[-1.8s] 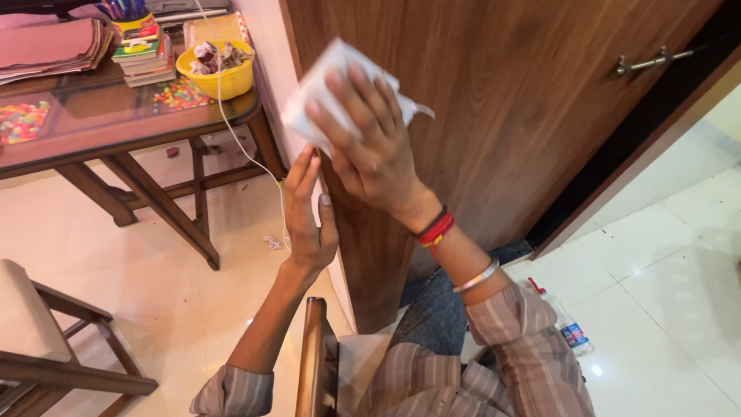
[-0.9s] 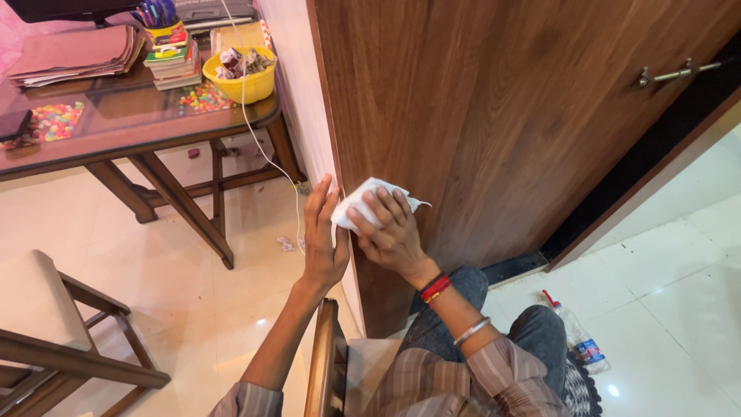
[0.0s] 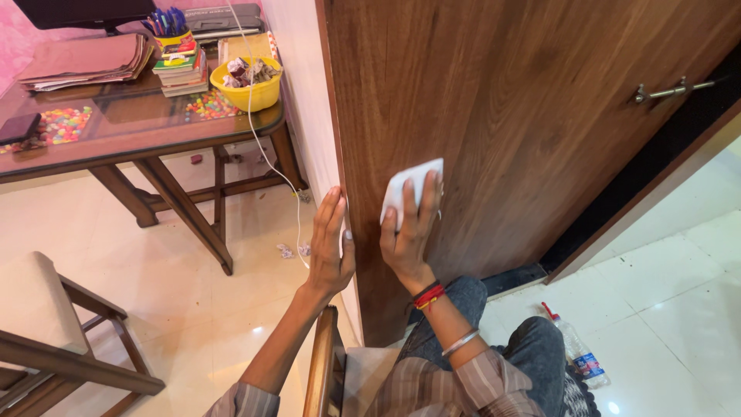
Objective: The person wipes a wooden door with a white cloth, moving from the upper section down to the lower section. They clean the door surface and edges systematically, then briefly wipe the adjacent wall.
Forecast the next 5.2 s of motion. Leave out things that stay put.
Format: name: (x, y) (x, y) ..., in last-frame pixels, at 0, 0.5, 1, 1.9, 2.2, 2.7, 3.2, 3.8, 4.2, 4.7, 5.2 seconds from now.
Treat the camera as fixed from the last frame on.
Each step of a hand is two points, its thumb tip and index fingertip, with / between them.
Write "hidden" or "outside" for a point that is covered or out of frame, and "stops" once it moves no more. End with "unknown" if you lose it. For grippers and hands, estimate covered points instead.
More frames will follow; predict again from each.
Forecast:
left hand: (345, 228)/(340, 197) (349, 232)/(349, 204) (364, 199)/(356, 175) (358, 202)/(352, 175) (359, 202)/(354, 177) (357, 203)/(349, 179) (356, 204)/(351, 179) (357, 203)/(348, 180) (355, 206)/(343, 185) (351, 205)/(331, 185) (350, 208)/(329, 189)
right hand: (390, 211)/(407, 183) (381, 235)/(394, 212) (388, 222)/(396, 197) (410, 147)/(428, 107) (410, 163)/(427, 128) (404, 190)/(424, 161) (398, 193)/(416, 162) (398, 174)/(413, 139) (378, 232)/(386, 208) (354, 169)/(357, 131) (418, 160)/(449, 126)

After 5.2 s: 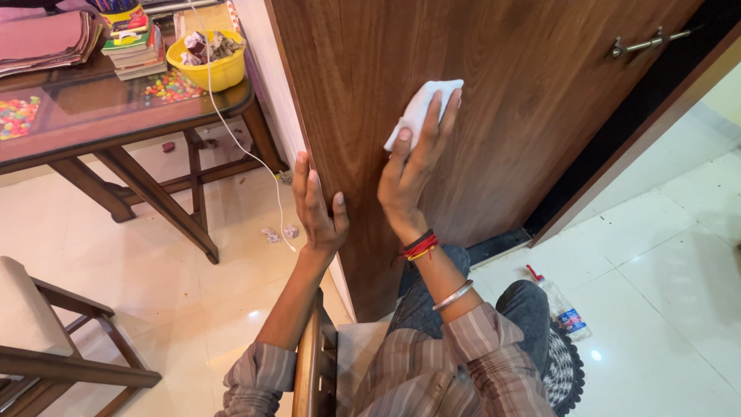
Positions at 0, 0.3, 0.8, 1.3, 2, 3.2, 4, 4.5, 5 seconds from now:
left hand: (336, 190)/(313, 170) (346, 200)/(316, 173) (333, 204)/(308, 183) (334, 204)/(307, 185) (338, 200)/(323, 182) (338, 200)/(329, 181) stops
right hand: (404, 133)/(434, 94) (320, 201)/(304, 173) (392, 164)/(420, 130) (379, 177)/(389, 144) (403, 183)/(417, 154) (404, 181)/(421, 151) (390, 159)/(402, 127) (392, 170)/(407, 139) (381, 190)/(391, 163)

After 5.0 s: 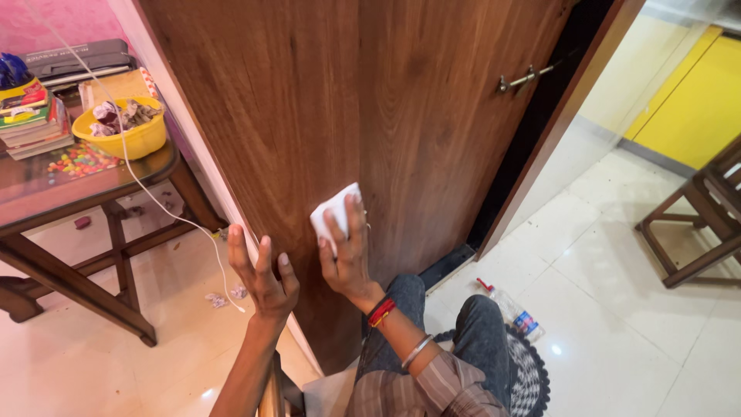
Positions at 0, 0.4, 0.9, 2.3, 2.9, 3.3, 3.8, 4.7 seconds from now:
left hand: (279, 252)/(266, 237) (279, 252)/(267, 236) (280, 252)/(265, 237) (337, 301)/(340, 286) (409, 201)/(402, 168) (382, 148)/(350, 124) (381, 150)/(351, 129) (384, 151)/(355, 131)
right hand: (323, 237)/(327, 209) (298, 234)/(290, 202) (309, 167)/(316, 125) (371, 216)/(381, 189) (431, 126)/(452, 113) (435, 102)/(450, 77) (437, 107)/(459, 77) (459, 158)/(480, 143)

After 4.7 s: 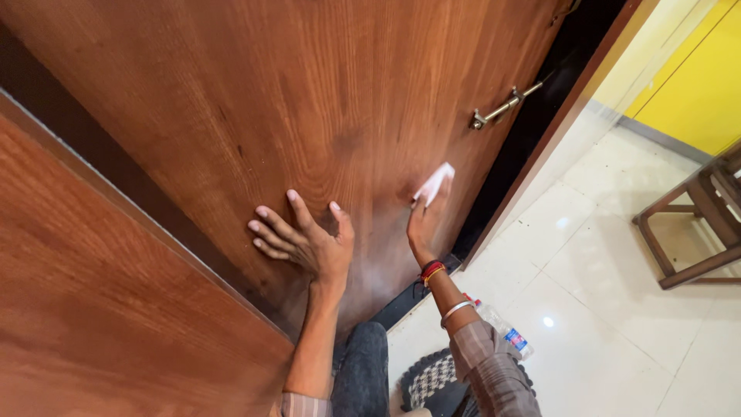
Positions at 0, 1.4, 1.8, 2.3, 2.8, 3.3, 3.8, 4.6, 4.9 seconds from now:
left hand: (333, 204)/(290, 192) (343, 304)/(341, 265) (215, 301)/(207, 249) (209, 339)/(157, 263) (233, 317)/(184, 247) (233, 325)/(172, 268) (243, 315)/(186, 260) (252, 322)/(207, 279) (253, 317)/(204, 286)
right hand: (427, 190)/(449, 171) (324, 200)/(314, 178) (347, 184)/(357, 152) (267, 266)/(229, 259) (227, 194)/(193, 178) (257, 220)/(202, 211) (271, 274)/(249, 274) (236, 212)/(174, 222) (221, 195)/(145, 199)

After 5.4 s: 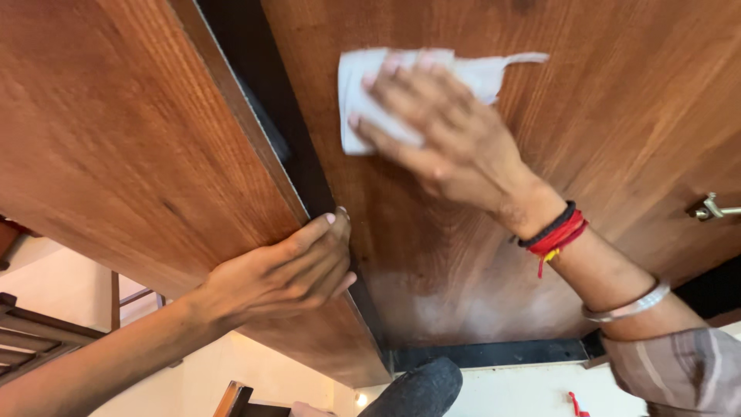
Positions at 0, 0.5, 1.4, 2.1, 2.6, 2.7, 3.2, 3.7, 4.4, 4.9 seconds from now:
left hand: (347, 271)/(329, 224) (348, 268)/(333, 213) (348, 269)/(330, 216) (351, 263)/(334, 211) (348, 264)/(330, 217) (349, 262)/(331, 215) (344, 261)/(334, 214) (354, 253)/(335, 209) (359, 249)/(344, 204) (345, 249)/(334, 202)
right hand: (410, 148)/(359, 129) (409, 268)/(378, 262) (463, 174)/(428, 154) (417, 225)/(388, 209) (430, 278)/(398, 266) (428, 253)/(396, 239) (421, 299)/(393, 285) (407, 294)/(373, 273) (408, 286)/(382, 276) (489, 209)/(504, 183)

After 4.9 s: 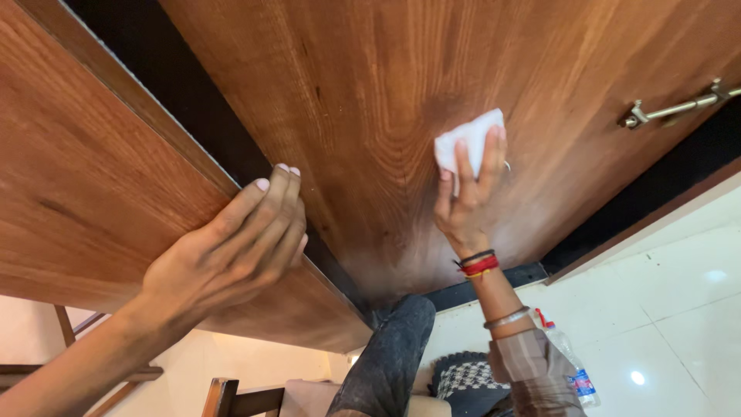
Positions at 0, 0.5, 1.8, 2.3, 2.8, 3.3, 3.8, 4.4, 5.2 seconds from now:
left hand: (297, 234)/(278, 186) (299, 235)/(287, 189) (271, 247)/(279, 199) (295, 229)/(279, 189) (302, 245)/(289, 210) (444, 263)/(451, 202) (547, 157)/(548, 95) (739, 145)/outside outside
right hand: (445, 174)/(456, 147) (436, 196)/(456, 168) (393, 172)/(394, 140) (422, 156)/(447, 117) (424, 175)/(422, 139) (602, 120)/(651, 77) outside outside outside

